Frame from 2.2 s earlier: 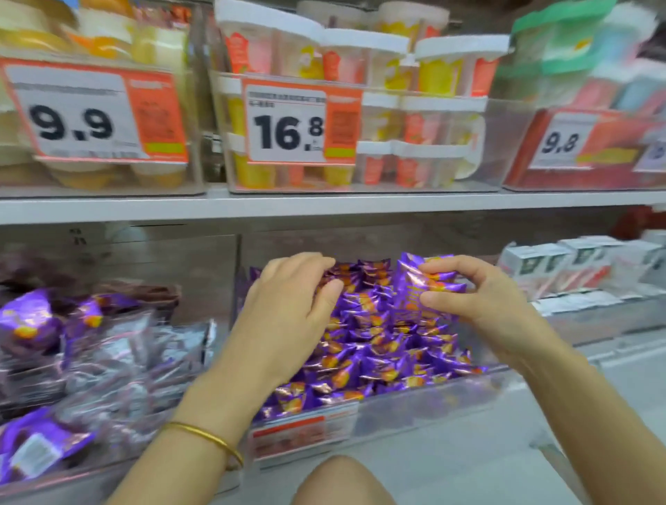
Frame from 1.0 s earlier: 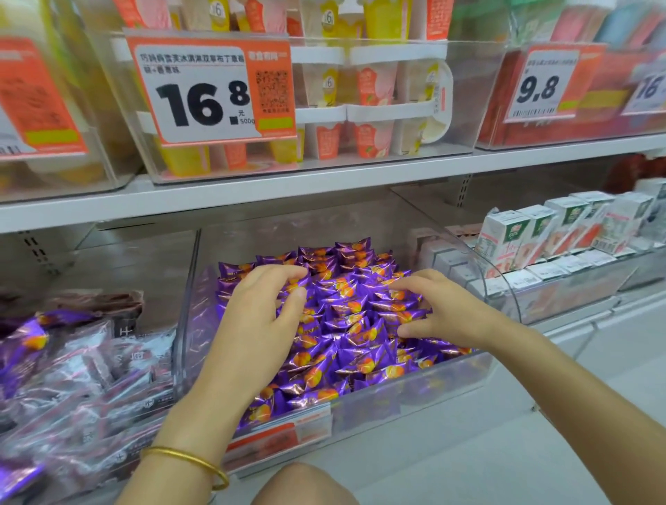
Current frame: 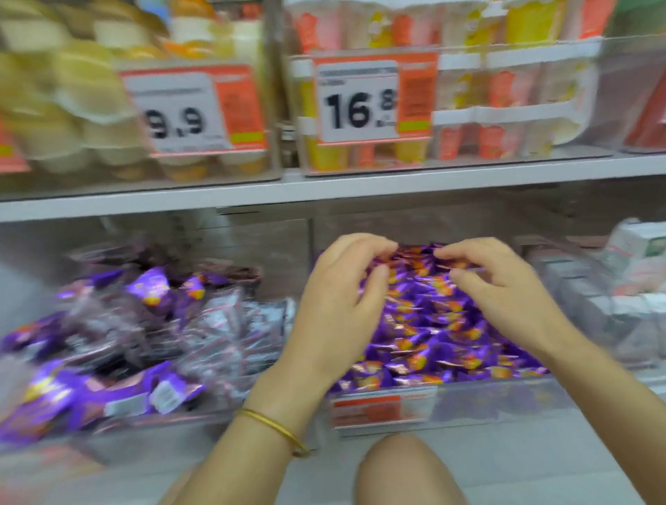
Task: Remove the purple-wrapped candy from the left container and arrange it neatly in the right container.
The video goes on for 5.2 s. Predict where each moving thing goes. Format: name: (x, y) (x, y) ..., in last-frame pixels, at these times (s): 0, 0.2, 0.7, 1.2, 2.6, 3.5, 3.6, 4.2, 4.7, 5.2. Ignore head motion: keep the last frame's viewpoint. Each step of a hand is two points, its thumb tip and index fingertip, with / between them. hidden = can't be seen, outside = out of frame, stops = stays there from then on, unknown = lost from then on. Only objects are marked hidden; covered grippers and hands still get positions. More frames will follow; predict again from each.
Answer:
bunch of purple-wrapped candies: (120, 397) (120, 397) (184, 384) (187, 363) (212, 323) (205, 301) (209, 305) (396, 261) (531, 331) (516, 347)
left hand: (380, 267)/(398, 248) (263, 291)/(283, 268) (100, 375)/(124, 364) (123, 376)/(130, 354) (86, 399)/(74, 376) (127, 345)/(129, 303) (132, 349)/(131, 307) (390, 288)/(371, 229) (471, 305)/(486, 283) (480, 322)/(506, 306)
right hand: (452, 272)/(430, 255) (305, 286)/(277, 264) (156, 408)/(133, 365) (163, 370)/(139, 359) (131, 345)/(155, 317) (129, 352)/(129, 299) (135, 352)/(130, 302) (397, 305)/(398, 248) (548, 351)/(537, 318) (523, 360)/(519, 324)

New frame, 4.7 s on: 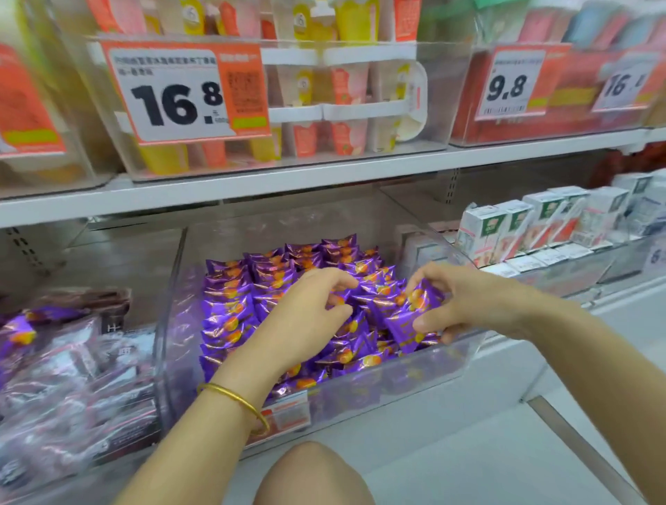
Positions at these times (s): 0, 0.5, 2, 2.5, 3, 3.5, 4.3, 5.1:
bunch of purple-wrapped candies: (413, 313) (407, 329) hidden hidden hidden hidden hidden hidden
bunch of purple-wrapped candies: (17, 332) hidden outside (2, 323) (59, 309) (125, 304) (443, 295) (431, 338)
left hand: (347, 300)/(360, 277) (359, 315)/(382, 295) outside outside outside (67, 304)/(85, 283) (398, 334)/(394, 330) (393, 333)/(384, 329)
right hand: (414, 333)/(406, 303) (401, 343)/(397, 310) outside/(9, 314) outside/(8, 312) (44, 314)/(57, 298) (74, 318)/(90, 262) (441, 319)/(430, 282) (429, 343)/(420, 327)

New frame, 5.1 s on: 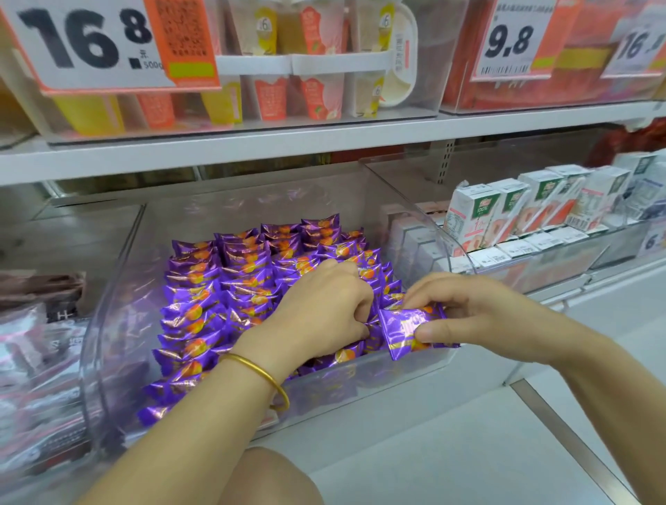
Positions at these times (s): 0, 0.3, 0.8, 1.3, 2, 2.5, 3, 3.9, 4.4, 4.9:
bunch of purple-wrapped candies: (412, 328) (410, 311) (411, 281) (405, 283) (412, 280) (406, 267) (393, 272) (396, 291) (414, 271) (404, 289)
left hand: (372, 322)/(361, 319) (371, 322)/(357, 321) (392, 333)/(375, 324) (367, 303)/(359, 301) (371, 290)/(368, 291) (360, 289)/(373, 287) (356, 304)/(362, 300) (371, 316)/(375, 285) (348, 292)/(366, 270) (355, 294)/(374, 275)
right hand: (408, 336)/(399, 318) (407, 306)/(408, 308) (406, 264)/(417, 281) (401, 264)/(408, 282) (407, 262)/(408, 282) (399, 257)/(411, 262) (394, 274)/(389, 275) (391, 281)/(395, 287) (411, 257)/(406, 258) (397, 277)/(395, 278)

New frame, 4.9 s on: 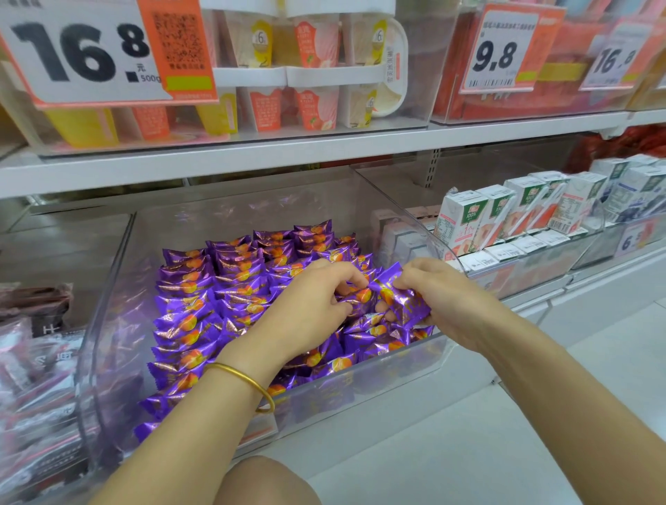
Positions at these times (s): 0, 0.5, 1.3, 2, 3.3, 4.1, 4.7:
bunch of purple-wrapped candies: (399, 295) (395, 284) (357, 224) hidden hidden hidden hidden
left hand: (350, 300)/(369, 281) (344, 304)/(371, 292) (355, 278)/(364, 264) (329, 268)/(327, 244) outside outside outside
right hand: (392, 283)/(390, 284) (389, 277)/(388, 277) (363, 228)/(356, 215) (351, 222)/(338, 213) outside outside outside

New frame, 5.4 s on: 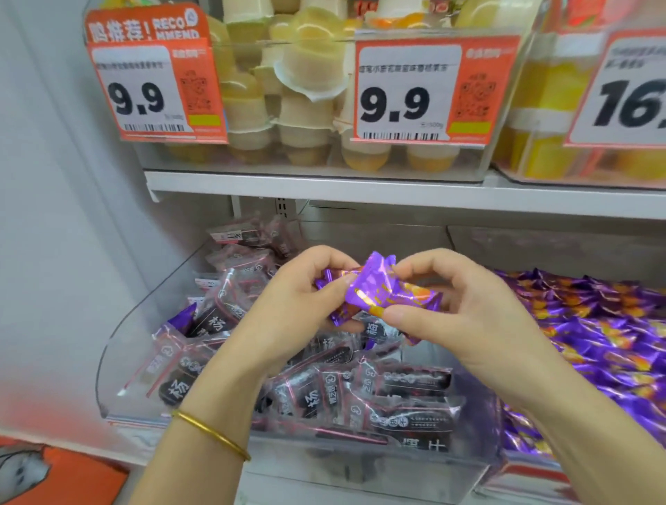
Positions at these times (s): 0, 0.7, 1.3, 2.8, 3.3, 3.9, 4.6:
bunch of purple-wrapped candies: (377, 291) (399, 271) (384, 285) outside (659, 309) hidden hidden
left hand: (358, 279)/(362, 279) (358, 310)/(366, 268) (344, 241)/(374, 264) outside outside (484, 246)/(512, 232) (183, 256)/(212, 235)
right hand: (370, 320)/(385, 275) (406, 306)/(421, 259) (387, 339)/(384, 267) outside outside (642, 291)/(639, 273) (362, 344)/(362, 338)

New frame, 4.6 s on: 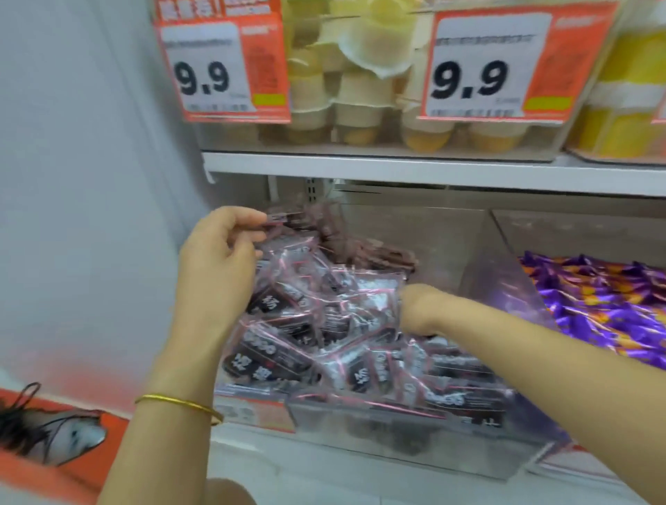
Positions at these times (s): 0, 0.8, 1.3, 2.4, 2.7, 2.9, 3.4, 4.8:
pair of purple-wrapped candies: hidden (368, 286) (195, 230) (180, 239) (230, 237) (278, 236) (353, 242) (564, 265)
clear and black dried bayberry packet: hidden hidden hidden (365, 285) (349, 287) (358, 286) hidden hidden
left hand: (239, 236)/(268, 216) (234, 237)/(241, 231) (212, 223)/(195, 198) (187, 224)/(177, 212) (240, 224)/(229, 209) (287, 222)/(280, 206) (365, 229)/(363, 213) (571, 264)/(560, 236)
right hand: (402, 325)/(400, 320) (388, 267)/(391, 266) (290, 231)/(276, 224) (384, 299)/(384, 270) (369, 383)/(377, 298) (388, 377)/(384, 290) (418, 295)/(419, 236) (621, 267)/(597, 229)

